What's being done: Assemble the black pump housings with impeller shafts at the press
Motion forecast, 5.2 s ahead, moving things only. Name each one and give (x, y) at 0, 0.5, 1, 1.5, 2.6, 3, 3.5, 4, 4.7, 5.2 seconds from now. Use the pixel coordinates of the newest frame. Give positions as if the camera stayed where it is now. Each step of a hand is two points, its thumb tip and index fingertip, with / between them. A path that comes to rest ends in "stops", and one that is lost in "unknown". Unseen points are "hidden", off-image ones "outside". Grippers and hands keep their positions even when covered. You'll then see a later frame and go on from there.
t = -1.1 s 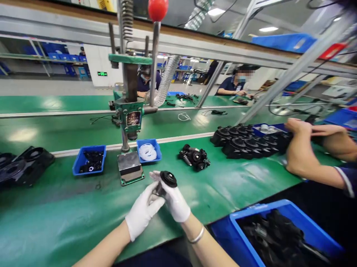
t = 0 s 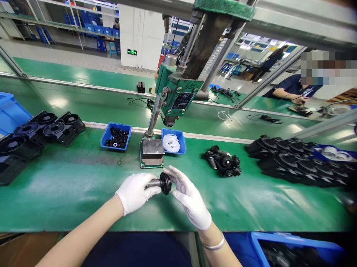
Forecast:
black impeller shaft: (161, 183) (159, 181) (160, 188) (154, 179) (149, 170) (155, 165) (157, 163) (157, 163) (153, 166) (157, 164)
small black bushing: hidden hidden hidden hidden hidden (133, 155) (140, 158) (141, 159) (142, 160) (145, 158)
left hand: (159, 188)/(156, 185) (157, 184)/(155, 184) (158, 192)/(155, 186) (146, 177)/(147, 176) (124, 136)/(123, 133) (133, 154)/(133, 149) (142, 158)/(138, 153) (141, 156)/(137, 166) (139, 155)/(140, 154) (144, 169)/(142, 151)
right hand: (173, 190)/(170, 167) (181, 184)/(179, 169) (168, 195)/(166, 182) (160, 186)/(158, 179) (157, 176)/(156, 167) (159, 169)/(163, 164) (162, 166)/(166, 161) (161, 166)/(165, 161) (160, 171)/(162, 163) (164, 173)/(166, 165)

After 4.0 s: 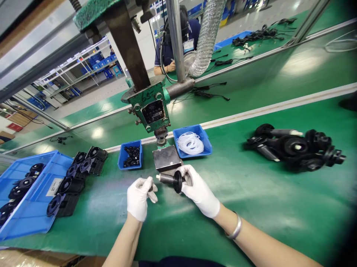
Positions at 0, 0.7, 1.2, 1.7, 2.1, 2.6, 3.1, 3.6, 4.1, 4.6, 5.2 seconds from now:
black impeller shaft: (172, 180) (170, 184) (173, 182) (173, 182) (175, 183) (173, 184) (170, 184) (170, 185) (169, 186) (170, 187) (173, 200)
small black bushing: (152, 180) (154, 181) (157, 178) (157, 179) (158, 180) (158, 181) (157, 182) (156, 182) (155, 184) (157, 185) (156, 195)
black pump housing: (61, 205) (61, 205) (61, 205) (61, 205) (61, 205) (61, 205) (65, 203) (115, 200) (119, 197) (122, 197) (124, 213)
left hand: (151, 177)/(152, 187) (147, 178)/(153, 173) (159, 191)/(153, 170) (156, 185)/(148, 169) (160, 193)/(152, 169) (130, 191)/(122, 168) (75, 203)/(67, 204) (119, 210)/(106, 188) (121, 206)/(119, 182) (125, 198)/(125, 188) (116, 199)/(120, 194)
right hand: (178, 184)/(182, 176) (180, 188)/(179, 179) (185, 191)/(183, 181) (185, 191)/(183, 180) (185, 189)/(186, 180) (177, 186)/(180, 179) (173, 186)/(178, 178) (174, 187)/(176, 177) (173, 186)/(178, 180) (174, 189)/(180, 182) (182, 210)/(188, 193)

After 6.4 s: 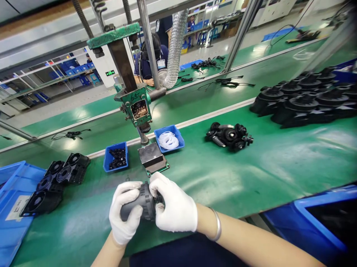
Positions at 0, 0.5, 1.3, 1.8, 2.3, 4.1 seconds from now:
black impeller shaft: (157, 200) (159, 186) (160, 187) (159, 187) (160, 187) (192, 180)
black pump housing: (139, 203) (155, 192) (155, 189) (154, 188) (157, 190) (195, 191)
left hand: (137, 205)/(135, 194) (148, 184)/(148, 174) (166, 205)/(143, 174) (167, 201)/(144, 171) (165, 203)/(145, 174) unknown
right hand: (163, 210)/(157, 197) (159, 195)/(154, 180) (162, 200)/(154, 173) (164, 204)/(148, 179) (188, 180)/(179, 182) (190, 207)/(185, 193)

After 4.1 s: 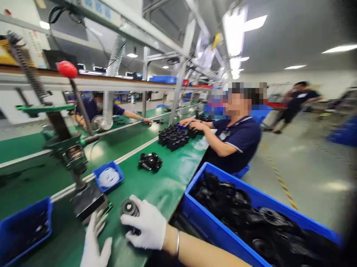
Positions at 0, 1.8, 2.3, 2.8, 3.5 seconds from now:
black impeller shaft: (129, 208) (109, 225) (111, 224) (111, 224) (109, 219)
black pump housing: (131, 216) (108, 228) (110, 227) stops
white sealing ring: hidden hidden hidden (109, 169) (107, 219)

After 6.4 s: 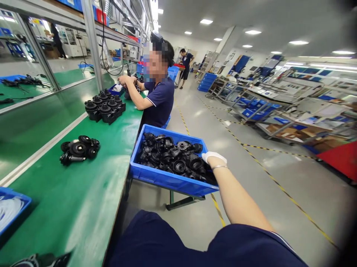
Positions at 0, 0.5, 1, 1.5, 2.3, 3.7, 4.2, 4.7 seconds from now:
black pump cover with spout: hidden hidden hidden (66, 219) (65, 213) (59, 212) outside outside

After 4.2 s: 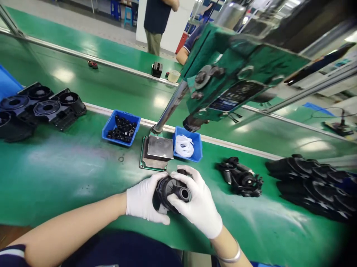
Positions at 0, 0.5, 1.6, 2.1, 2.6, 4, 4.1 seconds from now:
black pump housing: (160, 200) (160, 200) (165, 202) (170, 149) (172, 147) (148, 204) (152, 198)
black pump cover with spout: (173, 193) (173, 192) (175, 193) (174, 138) (176, 137) (154, 195) (159, 189)
left hand: (167, 225)/(169, 174) (169, 224)/(172, 179) (166, 211)/(179, 186) (172, 159)/(175, 125) (175, 158)/(176, 125) (150, 212)/(160, 181) (151, 208)/(160, 178)
right hand: (173, 193)/(173, 176) (169, 193)/(170, 174) (172, 197)/(176, 165) unknown

